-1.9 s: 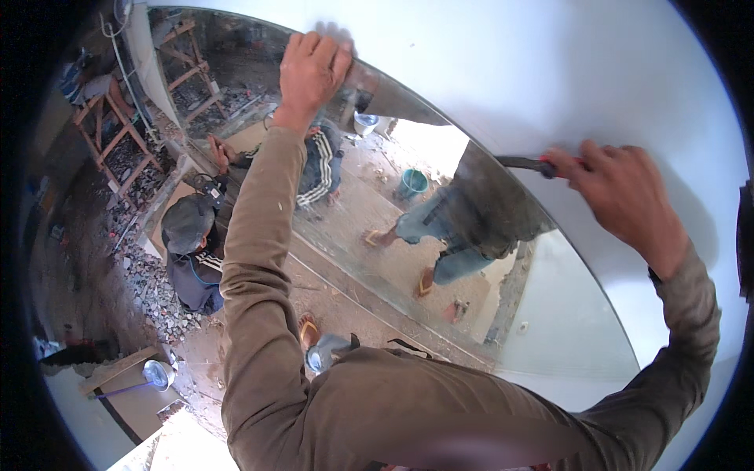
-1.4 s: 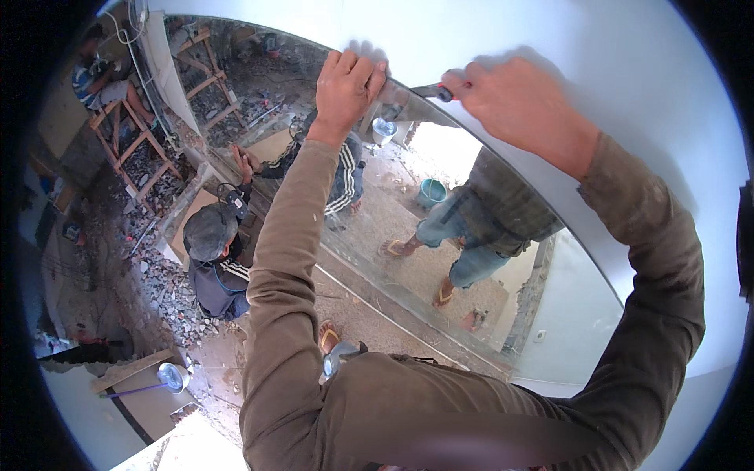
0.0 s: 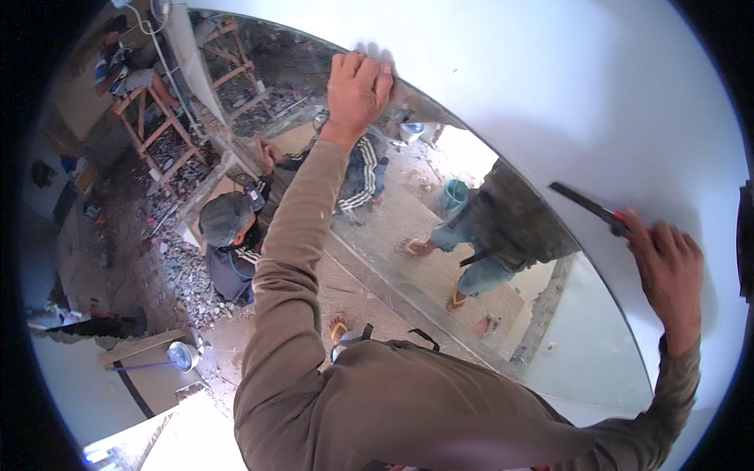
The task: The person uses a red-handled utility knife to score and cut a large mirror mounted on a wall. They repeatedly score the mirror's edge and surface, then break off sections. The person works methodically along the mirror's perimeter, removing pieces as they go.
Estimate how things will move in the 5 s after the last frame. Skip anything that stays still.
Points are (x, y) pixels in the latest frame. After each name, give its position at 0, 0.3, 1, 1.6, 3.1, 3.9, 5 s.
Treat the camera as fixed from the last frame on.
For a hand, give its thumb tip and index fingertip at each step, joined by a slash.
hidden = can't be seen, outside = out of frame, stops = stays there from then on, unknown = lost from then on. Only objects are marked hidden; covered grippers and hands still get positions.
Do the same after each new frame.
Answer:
red utility knife: (619, 223) (667, 333) (616, 334) (606, 322) (633, 408) (651, 426) (654, 401)
left hand: (389, 65)/(377, 72) (389, 66)/(379, 62) (479, 129)/(444, 87) (465, 121)/(427, 78) (553, 219)/(545, 200) (558, 222)/(536, 192) (619, 381)/(621, 371)
right hand: (641, 244)/(632, 207) (658, 323)/(671, 318) (623, 326)/(637, 318) (615, 322)/(622, 313) (630, 401)/(633, 404) (642, 432)/(653, 426) (660, 386)/(653, 401)

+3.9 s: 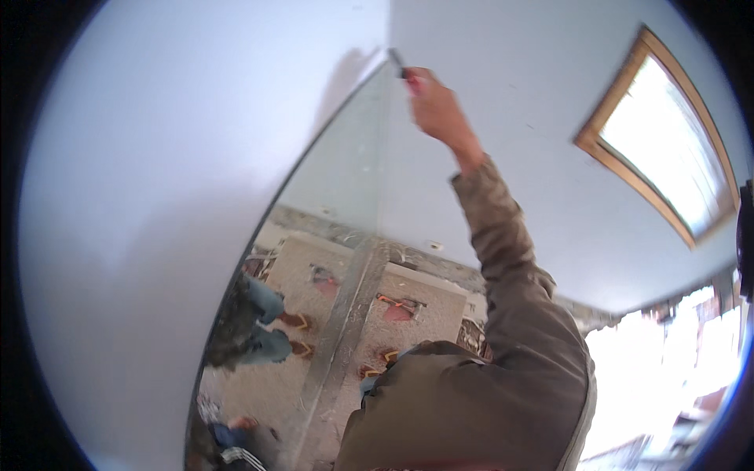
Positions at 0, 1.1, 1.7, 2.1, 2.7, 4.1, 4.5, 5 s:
red utility knife: (409, 78) (358, 92) (351, 81) (353, 70) (348, 86) (246, 220) (206, 310) outside
left hand: outside (272, 427)/(256, 427) (330, 95)/(341, 68) (339, 79)/(346, 58) (329, 103)/(338, 78) (214, 269)/(235, 204) (186, 365)/(187, 306) outside
right hand: (419, 95)/(410, 72) (324, 101)/(362, 88) (330, 94)/(342, 80) (294, 192)/(301, 142) (272, 219)/(275, 187) (315, 177)/(314, 159) (316, 159)/(325, 142) (310, 325)/(300, 314)

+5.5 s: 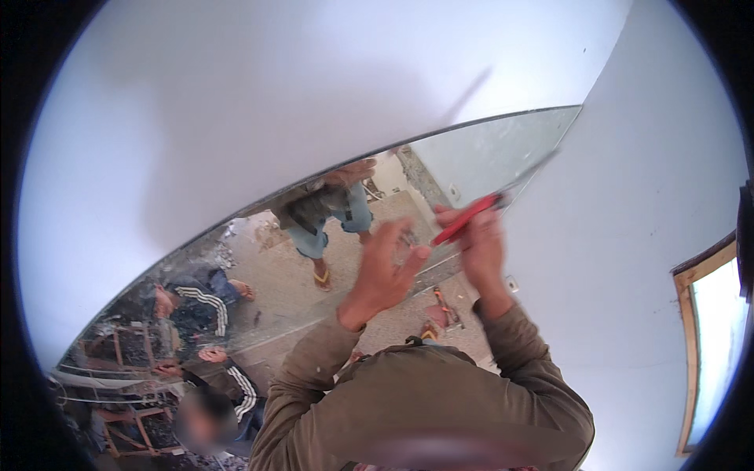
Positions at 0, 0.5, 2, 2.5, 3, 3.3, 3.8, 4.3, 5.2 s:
red utility knife: (481, 207) (486, 102) (581, 85) (579, 92) (585, 92) (585, 92) (586, 95) (585, 92) (592, 84)
left hand: (418, 247)/(410, 229) (287, 207)/(264, 190) (239, 218)/(229, 210) (236, 220)/(229, 211) (237, 221)/(228, 214) (246, 212)/(235, 211) (263, 209)/(238, 213) (268, 207)/(237, 213) (245, 200)/(231, 216)
right hand: (481, 210)/(461, 203) (520, 90)/(487, 87) (586, 69)/(594, 58) (583, 77)/(594, 78) (586, 78)/(596, 76) (585, 80)/(596, 77) (585, 83)/(597, 79) (585, 84)/(598, 80) (592, 73)/(603, 69)

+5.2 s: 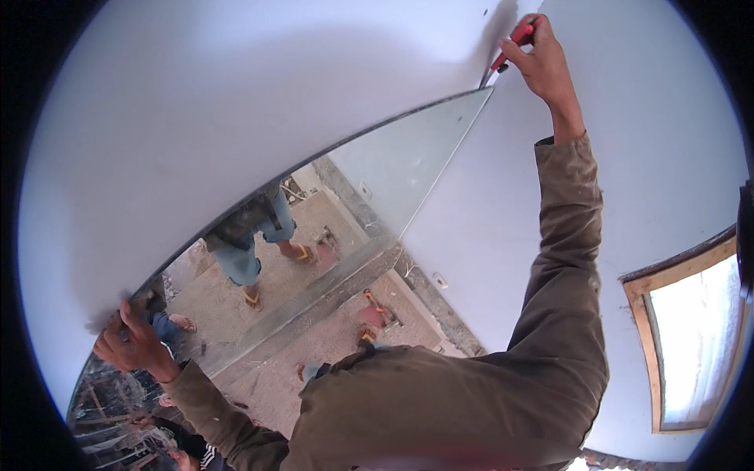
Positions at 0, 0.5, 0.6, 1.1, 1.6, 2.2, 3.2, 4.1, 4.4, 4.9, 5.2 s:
red utility knife: (504, 55) (514, 62) (501, 61) (511, 59) (506, 98) (499, 144) (444, 187) (445, 156) (427, 186) (430, 204) (433, 179)
left hand: (119, 296)/(115, 313) (117, 297)/(115, 312) (116, 297)/(114, 312) (126, 296)/(113, 311) (125, 300)/(108, 317) (107, 299)/(97, 315) (171, 236)/(136, 227) (270, 166)/(243, 160) (279, 158)/(244, 165) stops
right hand: (503, 42)/(520, 34) (508, 44)/(526, 38) (503, 43)/(520, 35) (513, 41)/(529, 39) (568, 38)/(589, 47) (499, 165)/(503, 170) (443, 217)/(454, 188) (439, 187)/(456, 161) (424, 209)/(438, 187) (423, 229)/(442, 207) (425, 206)/(444, 181)

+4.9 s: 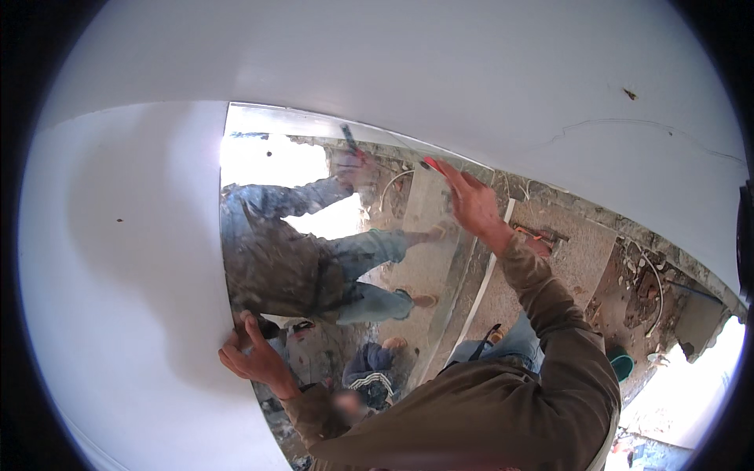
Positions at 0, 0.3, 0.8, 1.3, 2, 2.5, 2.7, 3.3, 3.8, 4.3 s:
red utility knife: (431, 164) (397, 148) (428, 157) (465, 167) (478, 181) (459, 162) (450, 154) (441, 156) (295, 246) (241, 387)
left hand: (246, 318)/(238, 335) (248, 319)/(239, 336) (249, 316)/(240, 334) (247, 314)/(237, 331) (247, 316)/(238, 332) (251, 316)/(245, 332) (255, 313)/(246, 330) (270, 329)/(250, 336) (292, 406)/(275, 421) (293, 427)/(280, 438)
right hand: (453, 189)/(441, 157) (424, 173)/(405, 141) (452, 181)/(438, 153) (479, 186)/(470, 162) (481, 189)/(476, 187) (460, 164)/(471, 176) (449, 150)/(460, 160) (451, 172)/(450, 166) (307, 269)/(310, 241) (245, 388)/(233, 386)

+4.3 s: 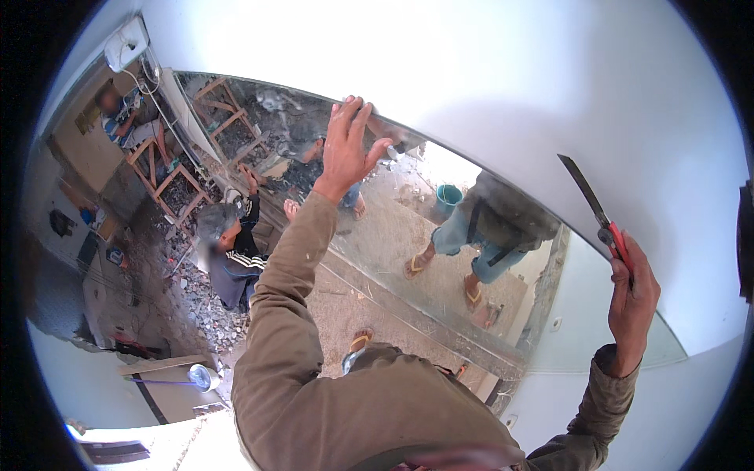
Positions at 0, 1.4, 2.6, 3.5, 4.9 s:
red utility knife: (613, 235) (384, 106) (535, 177) (286, 62) (324, 84)
left hand: (391, 141)/(367, 103) (313, 103)/(292, 89) (300, 100)/(282, 81) (385, 159)/(356, 121) (271, 190)/(261, 180)
right hand: (618, 258)/(623, 231) (401, 98)/(387, 96) (556, 170)/(550, 165) (298, 55)/(286, 56) (338, 79)/(321, 73)

